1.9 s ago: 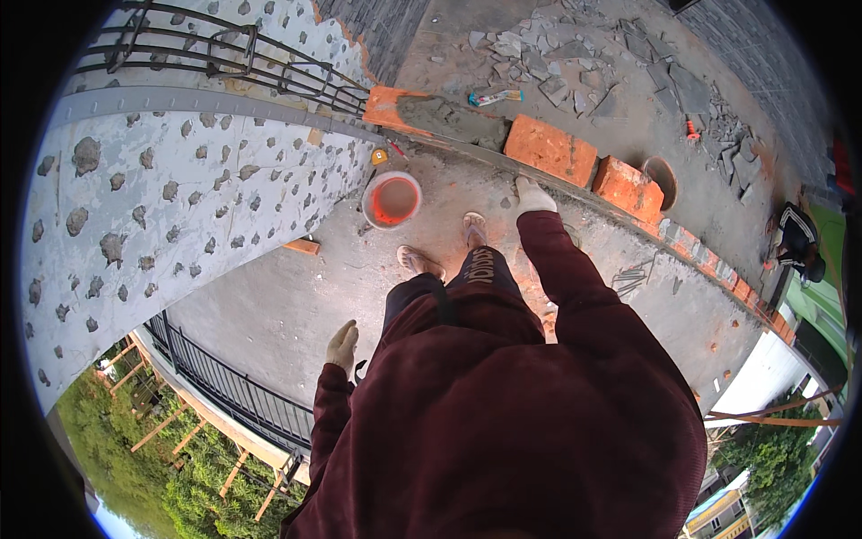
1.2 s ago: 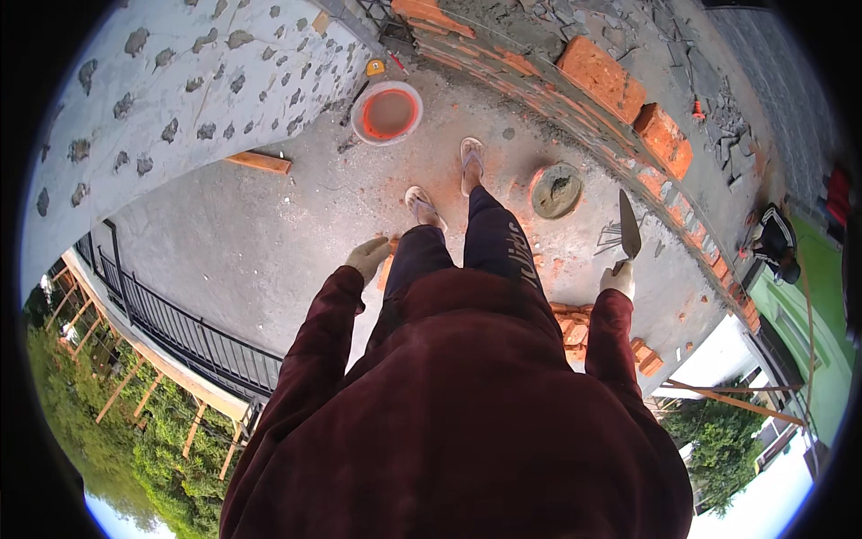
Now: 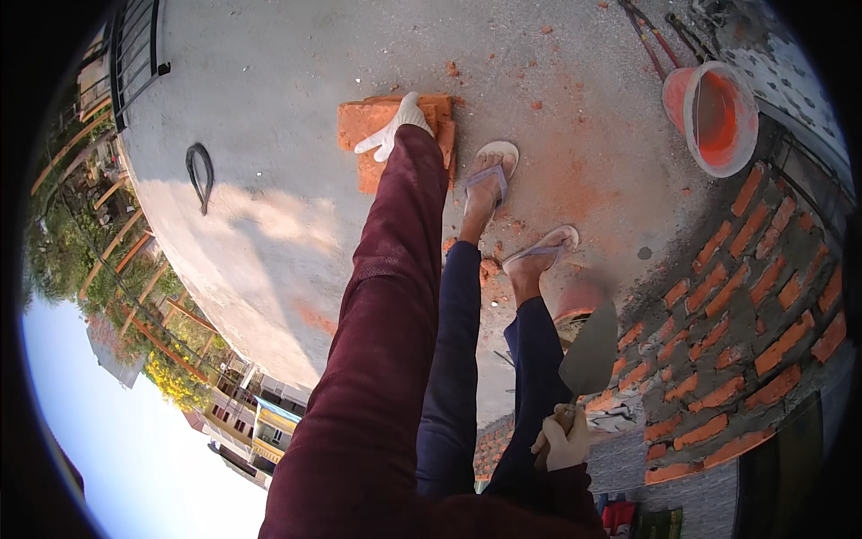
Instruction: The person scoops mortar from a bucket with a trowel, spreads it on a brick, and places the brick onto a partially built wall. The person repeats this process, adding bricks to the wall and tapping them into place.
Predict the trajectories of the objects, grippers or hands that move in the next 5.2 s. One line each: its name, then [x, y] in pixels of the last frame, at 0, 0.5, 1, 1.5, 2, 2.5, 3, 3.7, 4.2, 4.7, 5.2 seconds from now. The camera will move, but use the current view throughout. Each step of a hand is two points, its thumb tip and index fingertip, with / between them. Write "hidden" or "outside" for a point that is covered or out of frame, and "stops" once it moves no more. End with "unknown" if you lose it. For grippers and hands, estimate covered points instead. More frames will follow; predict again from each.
steel trowel with wooden handle: [586, 364] [589, 382] [599, 360] [591, 347] [625, 346] [776, 471] [738, 538] outside outside outside outside
orange clay brick: [373, 125] [415, 202] [683, 172] [689, 118] [692, 128] [819, 418] hidden [745, 521] [809, 399] [795, 370] [797, 364]
left hand: [397, 96]/[363, 147] [387, 195]/[417, 190] [703, 199]/[659, 114] [683, 134]/[694, 90] [709, 140]/[683, 114] unknown
right hand: [547, 417]/[552, 406] [539, 430]/[543, 421] [541, 413]/[542, 400] [554, 419]/[548, 401] [586, 416]/[577, 400] [785, 489]/[774, 466] outside/[737, 536] outside/[722, 533] [599, 533]/[589, 526] outside outside

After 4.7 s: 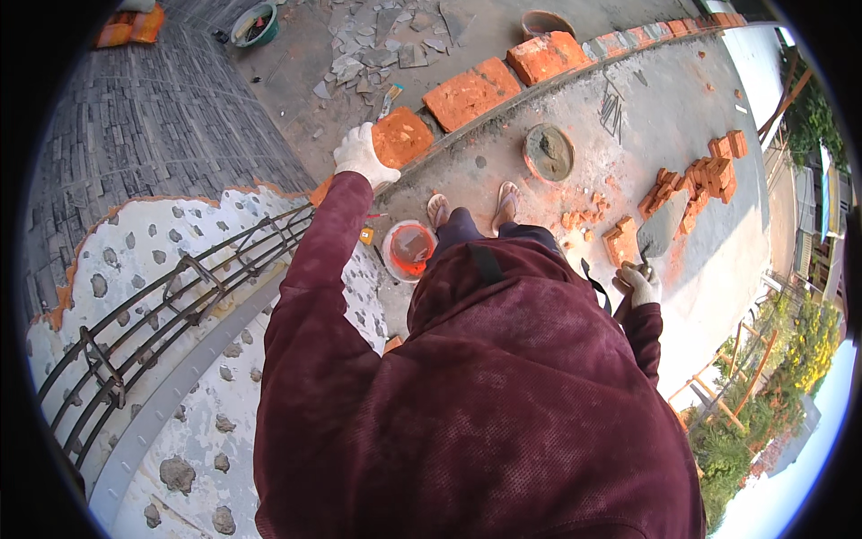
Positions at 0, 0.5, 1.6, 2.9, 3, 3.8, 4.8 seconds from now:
steel trowel with wooden handle: [656, 234] [633, 187] [462, 123] [405, 124] [408, 123] [409, 126] [392, 126]
orange clay brick: [395, 141] [393, 147] [386, 149] [381, 152] [386, 150] [384, 151] [385, 157]
left hand: [393, 174]/[369, 125] [391, 178]/[369, 125] [379, 174]/[354, 137] [369, 166]/[333, 143] [376, 165]/[344, 140] [382, 170]/[344, 141] [371, 171]/[349, 144]
right hand: [627, 268]/[633, 265] [611, 239]/[613, 234] [496, 184]/[501, 158] [456, 157]/[459, 139] [457, 158]/[460, 138] [434, 168]/[440, 148] [426, 168]/[428, 153]

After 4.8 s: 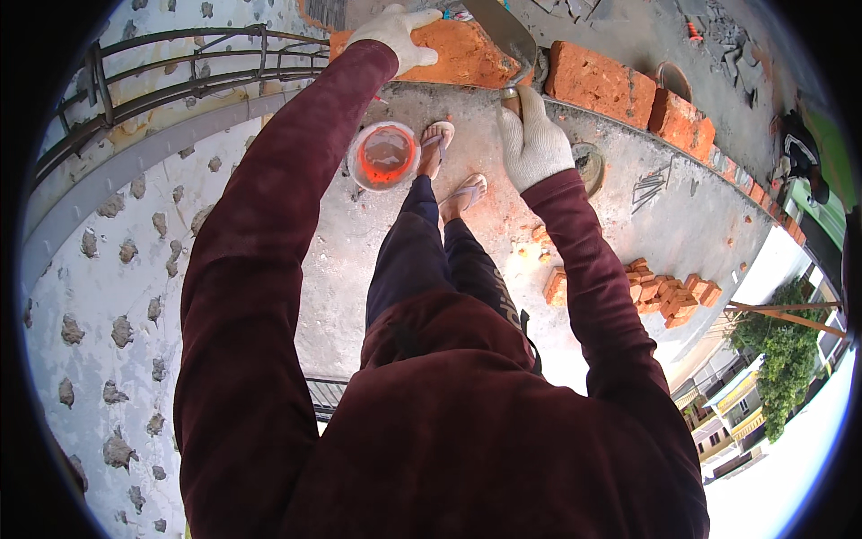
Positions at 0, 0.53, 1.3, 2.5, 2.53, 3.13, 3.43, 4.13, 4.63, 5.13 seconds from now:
steel trowel with wooden handle: [506, 34] [496, 45] [536, 62] [515, 129] [520, 128] [595, 194] [603, 192] [618, 142] [562, 30] [536, 32]
orange clay brick: [455, 54] [466, 51] [449, 49] [443, 58] [445, 57] [433, 47] [436, 45] [447, 56] [468, 54] [451, 56]
left hand: [428, 55]/[429, 10] [418, 50]/[429, 8] [423, 51]/[428, 5] [409, 59]/[432, 31] [409, 58]/[433, 31] [409, 53]/[425, 20] [415, 52]/[425, 22] [448, 75]/[442, 43] [500, 114]/[486, 68] [503, 107]/[488, 68]
right hand: [500, 107]/[512, 93] [478, 115]/[498, 97] [521, 146]/[531, 122] [559, 139]/[563, 132] [565, 142]/[569, 134] [600, 241]/[599, 240] [604, 238]/[601, 233] [629, 184]/[632, 177] [604, 100]/[602, 82] [458, 84]/[463, 76]

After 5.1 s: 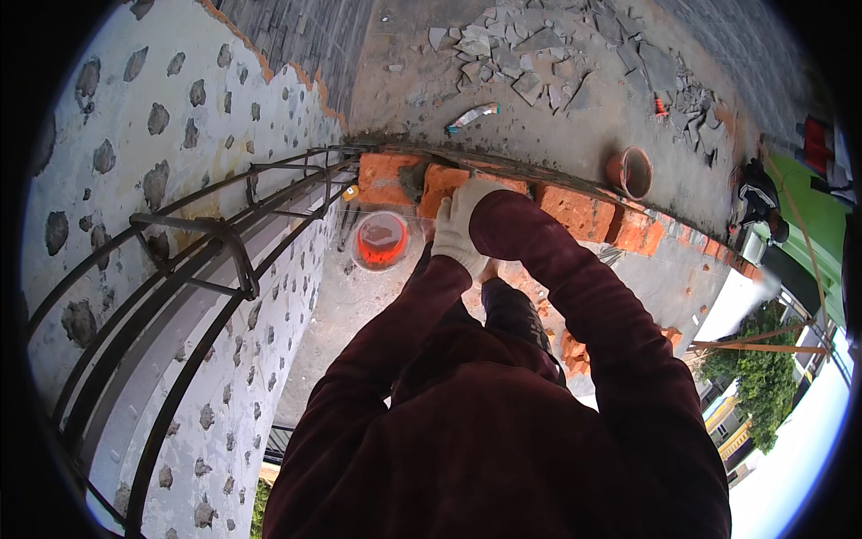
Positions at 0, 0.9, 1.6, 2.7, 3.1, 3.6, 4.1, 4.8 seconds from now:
steel trowel with wooden handle: [527, 181] [487, 196] [456, 186] [582, 208] [483, 222] [581, 260] [609, 239] [589, 299]
left hand: [493, 234]/[484, 199] [488, 258]/[471, 215] [491, 254]/[471, 212] [447, 201]/[461, 181] [421, 237]/[419, 211] [381, 388]/[377, 381] [390, 370]/[380, 352] [436, 373]/[414, 351]
right hand: [463, 220]/[465, 209] [498, 240]/[499, 205] [490, 229]/[493, 207] [599, 265]/[596, 249] [505, 259]/[507, 243] [583, 283]/[585, 271] [616, 264]/[614, 254] [586, 334]/[592, 325]

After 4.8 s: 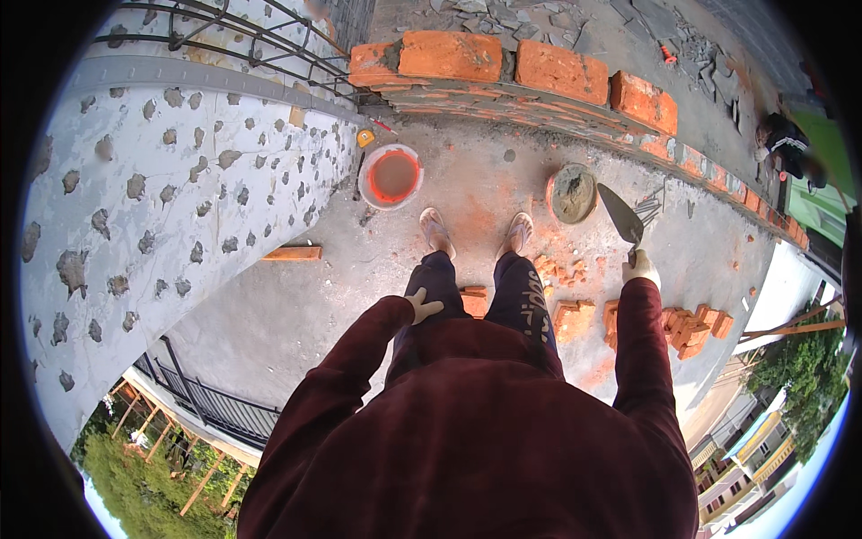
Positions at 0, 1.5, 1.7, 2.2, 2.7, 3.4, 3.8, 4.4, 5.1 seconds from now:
steel trowel with wooden handle: [624, 220] [586, 212] [569, 218] [559, 208] [580, 217] [495, 83] [421, 35] [471, 39] [413, 43]
left hand: [444, 307]/[424, 288] [457, 304]/[443, 290] [455, 298]/[442, 284] [448, 295]/[435, 280] [451, 292]/[437, 275] [386, 293]/[369, 286] [392, 347]/[385, 350] [392, 304]/[389, 301] [380, 284]/[377, 280]
right hand: [626, 263]/[633, 255] [581, 239]/[583, 238] [562, 235]/[564, 236] [547, 219]/[547, 217] [573, 252]/[578, 250] [560, 128]/[556, 115] [478, 44]/[470, 35] [498, 59]/[512, 58] [439, 58]/[451, 50]

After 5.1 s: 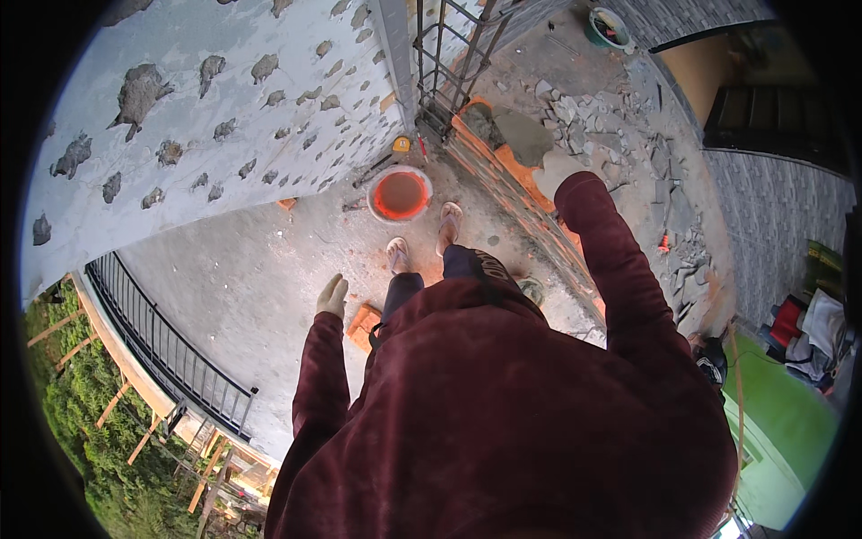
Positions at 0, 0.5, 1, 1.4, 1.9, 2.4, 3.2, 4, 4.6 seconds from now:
steel trowel with wooden handle: [525, 139] [549, 180] [536, 340] [522, 316] [505, 303] [533, 339] [530, 144] [523, 188] [515, 166]
left hand: [344, 280]/[339, 273] [366, 290]/[363, 287] [395, 349]/[390, 318] [389, 373]/[386, 345] [390, 371]/[390, 343] [399, 326]/[387, 299] [310, 253]/[298, 242] [341, 226]/[338, 223] [354, 225]/[352, 222]
right hand: [533, 169]/[542, 165] [561, 229]/[568, 221] [532, 365]/[534, 363] [514, 329]/[514, 329] [491, 319]/[492, 317] [521, 375]/[523, 368] [541, 197]/[546, 188] [507, 221]/[513, 227] [514, 195]/[518, 202]

